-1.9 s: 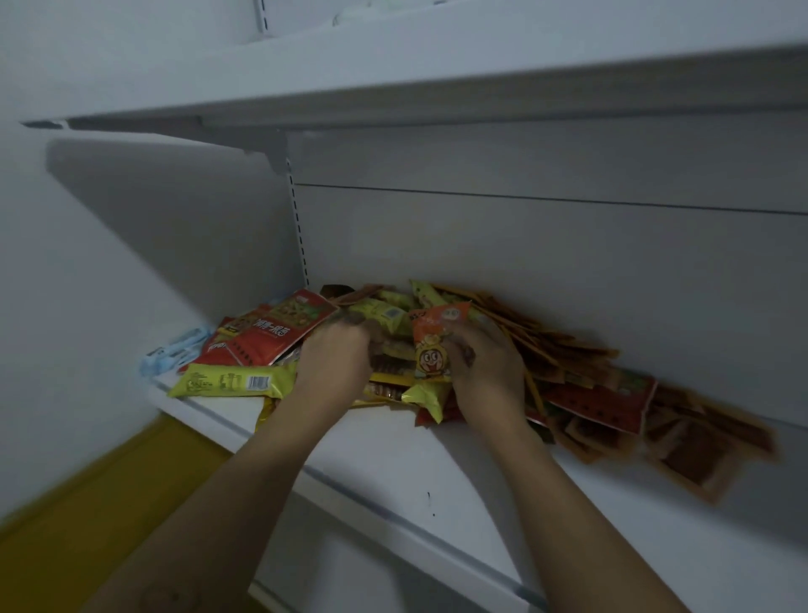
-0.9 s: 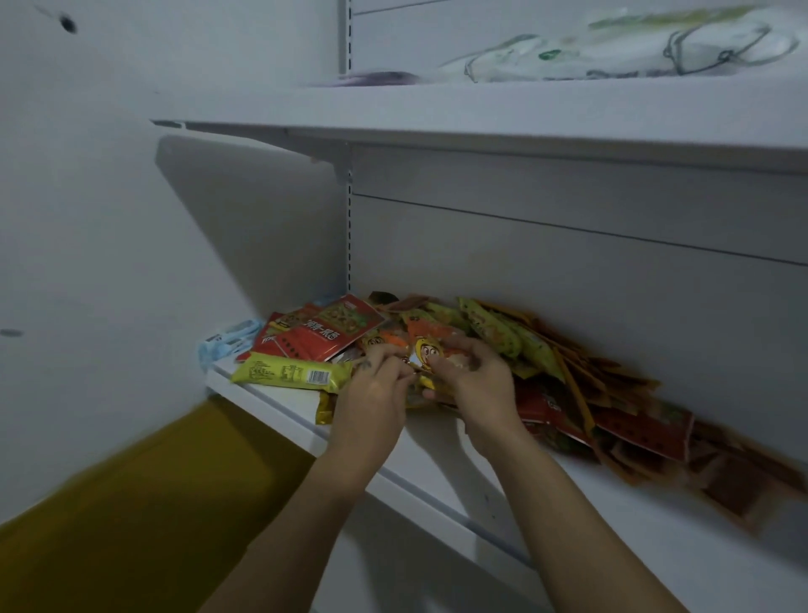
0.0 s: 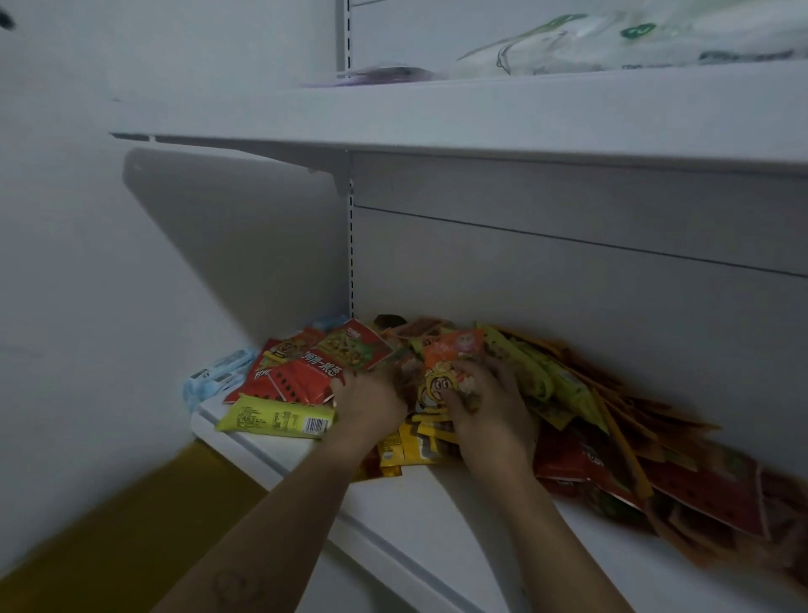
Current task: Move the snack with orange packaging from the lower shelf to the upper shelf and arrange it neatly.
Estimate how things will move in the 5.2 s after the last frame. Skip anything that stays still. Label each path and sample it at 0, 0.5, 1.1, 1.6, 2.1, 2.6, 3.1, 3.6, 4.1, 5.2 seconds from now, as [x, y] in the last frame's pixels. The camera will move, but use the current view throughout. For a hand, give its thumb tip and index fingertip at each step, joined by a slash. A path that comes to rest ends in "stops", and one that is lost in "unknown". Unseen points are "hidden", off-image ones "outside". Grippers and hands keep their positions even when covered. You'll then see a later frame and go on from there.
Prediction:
orange cartoon snack packet: [449, 367] [467, 367] [470, 360] [557, 422] outside hidden hidden hidden hidden hidden
orange cartoon snack packet: [438, 377] [435, 370] [432, 362] [517, 422] outside hidden hidden hidden hidden outside
orange cartoon snack packet: hidden [411, 324] [407, 366] [495, 436] outside hidden hidden hidden hidden outside
left hand: [394, 391]/[394, 364] [407, 350]/[412, 331] [417, 410]/[415, 355] [518, 455]/[499, 420] outside unknown
right hand: [446, 386]/[454, 361] [463, 383]/[471, 361] [460, 387]/[475, 361] [553, 459]/[576, 428] outside unknown

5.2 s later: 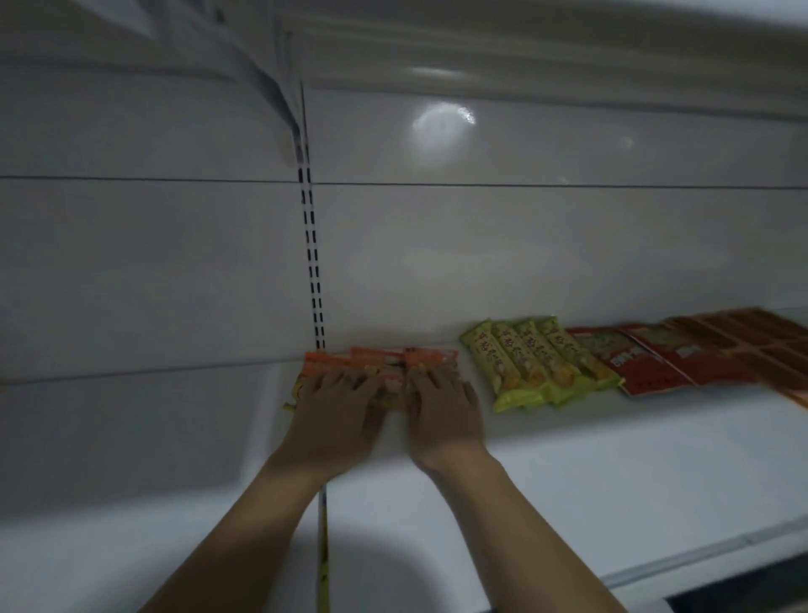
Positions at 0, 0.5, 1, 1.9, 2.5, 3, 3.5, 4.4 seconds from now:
orange cartoon snack packet: [322, 377] [321, 381] [327, 383] [320, 410] [419, 453] [417, 455] [411, 485] hidden
left hand: [377, 408]/[378, 397] [385, 407]/[388, 371] [335, 399]/[346, 377] [310, 422]/[319, 420] [439, 472]/[430, 437] [432, 480]/[424, 436] [202, 563]/[170, 474] outside
right hand: [414, 386]/[409, 370] [427, 375]/[430, 369] [386, 404]/[379, 365] [376, 410]/[374, 368] [454, 453]/[425, 447] [439, 466]/[414, 436] [230, 531]/[250, 434] outside

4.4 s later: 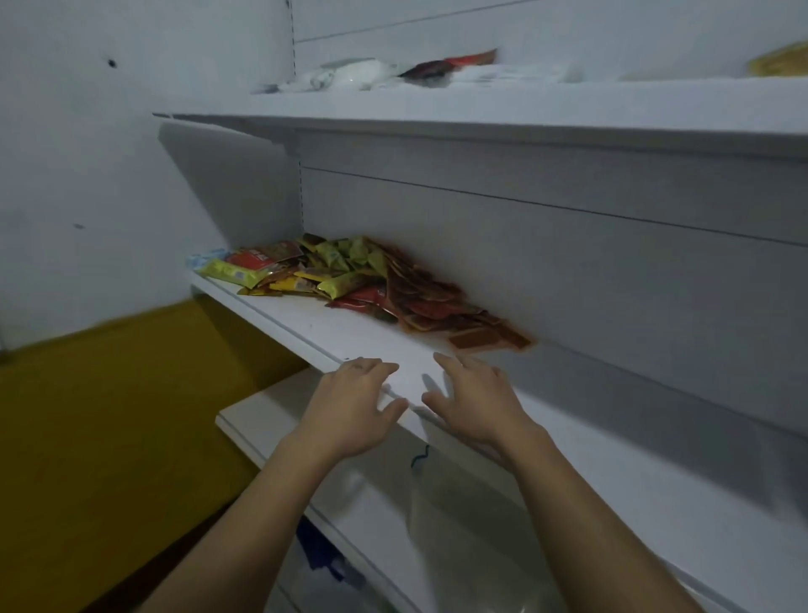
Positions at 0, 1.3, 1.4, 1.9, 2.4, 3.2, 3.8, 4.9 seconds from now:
stack of orange spicy strip packets: hidden [403, 266] [402, 266] [407, 249] [448, 247] [535, 324] [527, 336] [534, 329]
left hand: [408, 394]/[399, 354] [365, 264]/[370, 261] [366, 267]/[370, 264] [374, 268]/[381, 258] [448, 237]/[458, 234] [535, 327]/[544, 312] [522, 345]/[532, 311] [517, 326]/[536, 318]
right hand: [424, 390]/[436, 348] [392, 281]/[401, 272] [394, 279]/[404, 274] [402, 252]/[414, 264] [449, 257]/[456, 261] [536, 334]/[555, 317] [515, 339]/[523, 330] [535, 325]/[541, 324]

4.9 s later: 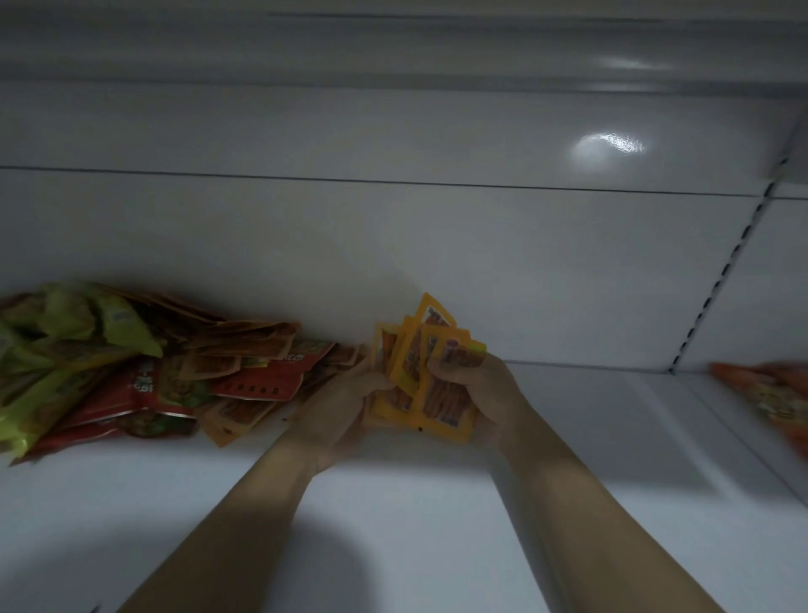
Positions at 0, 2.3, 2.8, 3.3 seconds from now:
stack of orange spicy strip packets: [423, 373] [399, 373] [392, 392] [414, 403]
right hand: [422, 368]/[422, 353] [417, 362]/[439, 316] [412, 365]/[418, 304] [414, 367]/[407, 322]

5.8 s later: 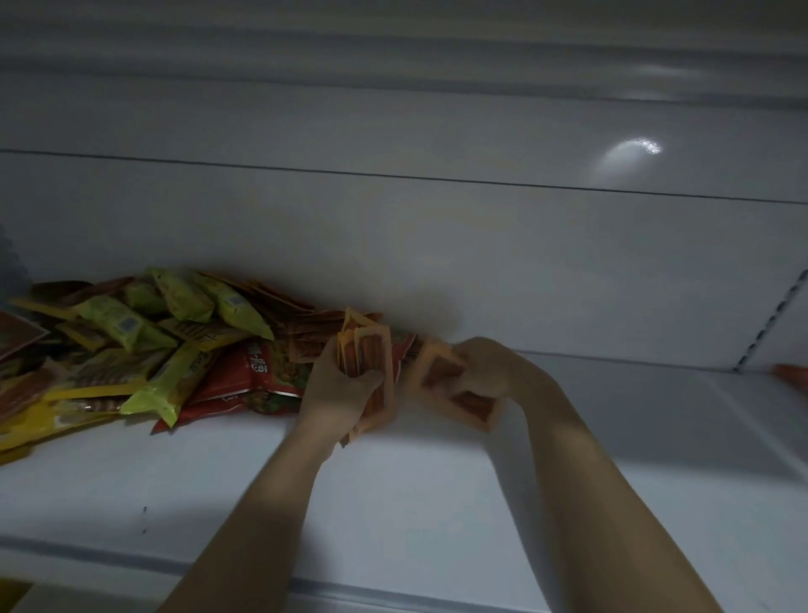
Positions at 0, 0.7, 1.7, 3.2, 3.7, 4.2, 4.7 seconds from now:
stack of orange spicy strip packets: [365, 373] [369, 375] [415, 384] [498, 378] [502, 373] [510, 377] [634, 415]
stack of orange spicy strip packets: [454, 383] [431, 351] [596, 424] [606, 379] [587, 381] [613, 383] [791, 473]
left hand: [377, 375]/[372, 345] [380, 377]/[376, 345] [430, 383]/[424, 353] [515, 383]/[508, 360] [519, 399]/[510, 373] [523, 388]/[504, 374] [645, 406]/[636, 402]
right hand: [431, 394]/[441, 378] [415, 345]/[426, 331] [559, 426]/[574, 420] [568, 369]/[571, 351] [553, 395]/[551, 359] [589, 382]/[608, 369] [744, 447]/[777, 416]

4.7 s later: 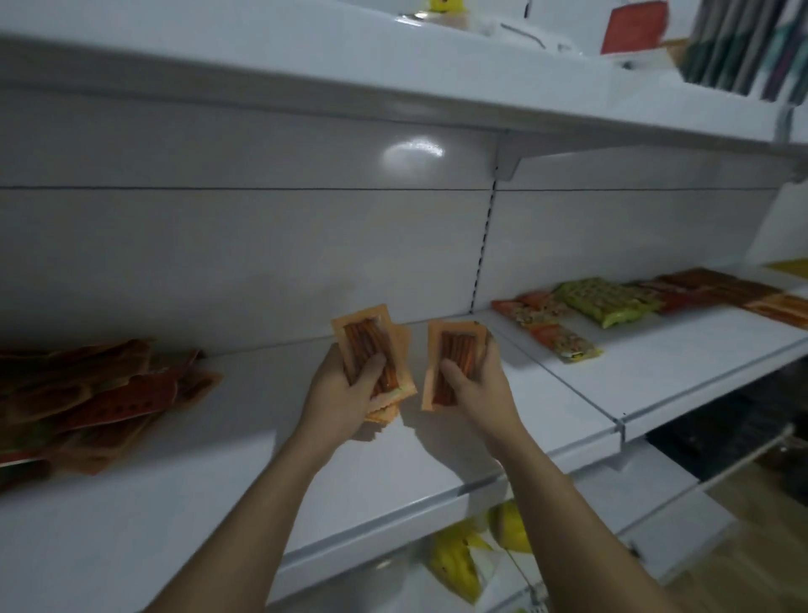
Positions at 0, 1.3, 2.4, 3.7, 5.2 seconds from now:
stack of orange spicy strip packets: [375, 360] outside outside outside [698, 258]
stack of orange spicy strip packets: [454, 365] outside outside outside [707, 253]
left hand: [379, 351]/[376, 350] outside outside outside [706, 254]/[696, 256]
right hand: [447, 360]/[462, 333] outside outside outside [702, 248]/[719, 258]

